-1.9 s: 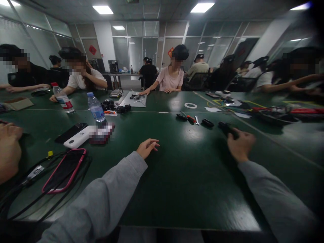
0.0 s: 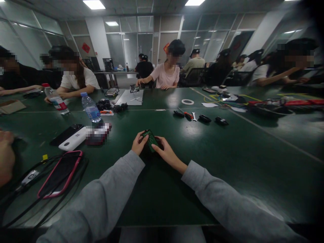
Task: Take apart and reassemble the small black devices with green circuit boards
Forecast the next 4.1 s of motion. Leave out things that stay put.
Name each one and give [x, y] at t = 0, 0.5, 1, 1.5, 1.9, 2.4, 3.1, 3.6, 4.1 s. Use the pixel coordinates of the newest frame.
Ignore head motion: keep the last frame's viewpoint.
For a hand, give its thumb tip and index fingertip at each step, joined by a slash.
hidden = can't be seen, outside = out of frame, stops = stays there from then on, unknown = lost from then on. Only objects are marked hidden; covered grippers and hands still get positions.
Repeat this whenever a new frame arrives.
left hand: [148, 136]/[146, 132] [148, 137]/[147, 132] [148, 137]/[147, 132] [148, 136]/[147, 132] [148, 136]/[147, 132] [147, 135]/[150, 133] [148, 134]/[154, 136] stops
right hand: [153, 145]/[155, 137] [152, 147]/[155, 137] [152, 148]/[154, 137] [157, 142]/[159, 134] [163, 141]/[162, 136] [155, 142]/[156, 135] [153, 145]/[157, 137] [154, 145]/[155, 136] [158, 142]/[159, 133]

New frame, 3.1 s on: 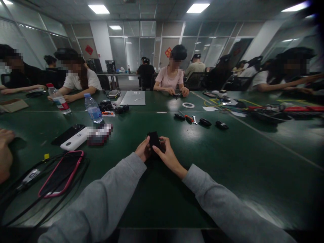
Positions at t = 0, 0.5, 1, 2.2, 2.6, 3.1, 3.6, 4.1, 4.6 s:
green circuit board: [149, 147] [150, 148] [151, 146] [152, 144] [152, 144] [150, 142] [155, 135] [167, 134] [165, 135]
black plastic casing: [154, 141] [155, 142] [158, 140] [163, 139] [164, 140] [169, 140] stops
left hand: [150, 136]/[155, 138] [149, 136]/[155, 137] [149, 136]/[153, 137] [146, 135]/[151, 137] [145, 135]/[151, 137] [145, 135]/[154, 138] [147, 132]/[153, 130] [160, 142]/[160, 132] [153, 138]/[151, 131]
right hand: [155, 147]/[159, 139] [155, 147]/[156, 138] [160, 144]/[161, 136] [168, 137]/[166, 136] [170, 136]/[168, 135] [152, 154]/[151, 144] [155, 149]/[156, 133] [166, 136]/[169, 128] [167, 132]/[165, 128]

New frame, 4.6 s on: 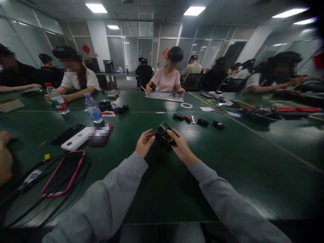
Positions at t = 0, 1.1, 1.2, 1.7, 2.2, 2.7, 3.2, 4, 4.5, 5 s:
green circuit board: [167, 134] [164, 138] [164, 138] [164, 137] [164, 137] [165, 137] [161, 143] [168, 139] stops
left hand: [155, 137]/[152, 130] [159, 141]/[153, 133] [159, 141]/[154, 133] [160, 143]/[153, 134] [159, 143]/[154, 134] [161, 145]/[155, 134] [159, 143]/[155, 135] [162, 147]/[156, 137] [164, 150]/[156, 139] [165, 150]/[158, 137]
right hand: [168, 132]/[166, 128] [164, 140]/[161, 133] [164, 140]/[161, 132] [164, 140]/[162, 132] [164, 140]/[163, 131] [165, 140]/[163, 132] [165, 140]/[161, 137] [168, 143]/[165, 131] [169, 145]/[166, 132] [169, 141]/[164, 133]

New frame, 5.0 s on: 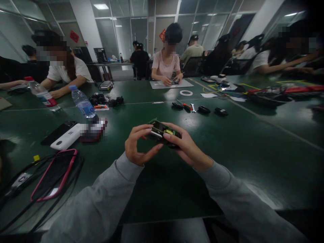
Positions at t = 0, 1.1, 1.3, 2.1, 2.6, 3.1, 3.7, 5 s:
left hand: [160, 146]/[150, 131] [150, 132]/[150, 121] [149, 132]/[149, 123] [150, 132]/[150, 123] [152, 136]/[150, 121] [153, 136]/[148, 123] [153, 137]/[149, 123] [156, 143]/[154, 137]
right hand: [164, 135]/[159, 125] [166, 129]/[153, 132] [166, 130]/[152, 133] [165, 131]/[153, 133] [164, 133]/[161, 126] [162, 139]/[164, 123] [163, 140]/[166, 122] [164, 144]/[166, 122]

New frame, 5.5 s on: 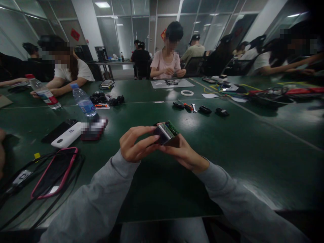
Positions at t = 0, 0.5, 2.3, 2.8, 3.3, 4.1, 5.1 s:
black plastic casing: hidden hidden hidden hidden [246, 111] [148, 134] [151, 132]
left hand: [158, 144]/[157, 138] [145, 132]/[148, 126] [142, 132]/[144, 130] [142, 132]/[144, 130] [144, 132]/[146, 130] [141, 125]/[140, 125] [145, 127]/[154, 129]
right hand: [161, 150]/[160, 127] [167, 128]/[159, 124] unknown

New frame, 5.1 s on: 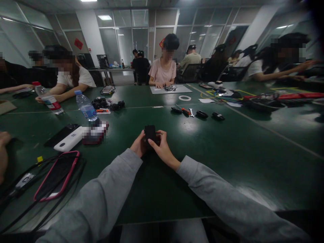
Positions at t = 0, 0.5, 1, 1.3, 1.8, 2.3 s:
black plastic casing: [150, 136] [149, 139] [149, 139] [149, 139] [153, 134] [158, 133]
left hand: [144, 131]/[153, 133] [144, 131]/[150, 133] [144, 131]/[150, 133] [144, 131]/[149, 133] [145, 131]/[147, 131] [141, 130]/[146, 130]
right hand: [150, 141]/[156, 133] [149, 142]/[152, 133] [149, 142]/[149, 133] [150, 142]/[149, 132] [156, 136]/[156, 127] [162, 130]/[159, 128]

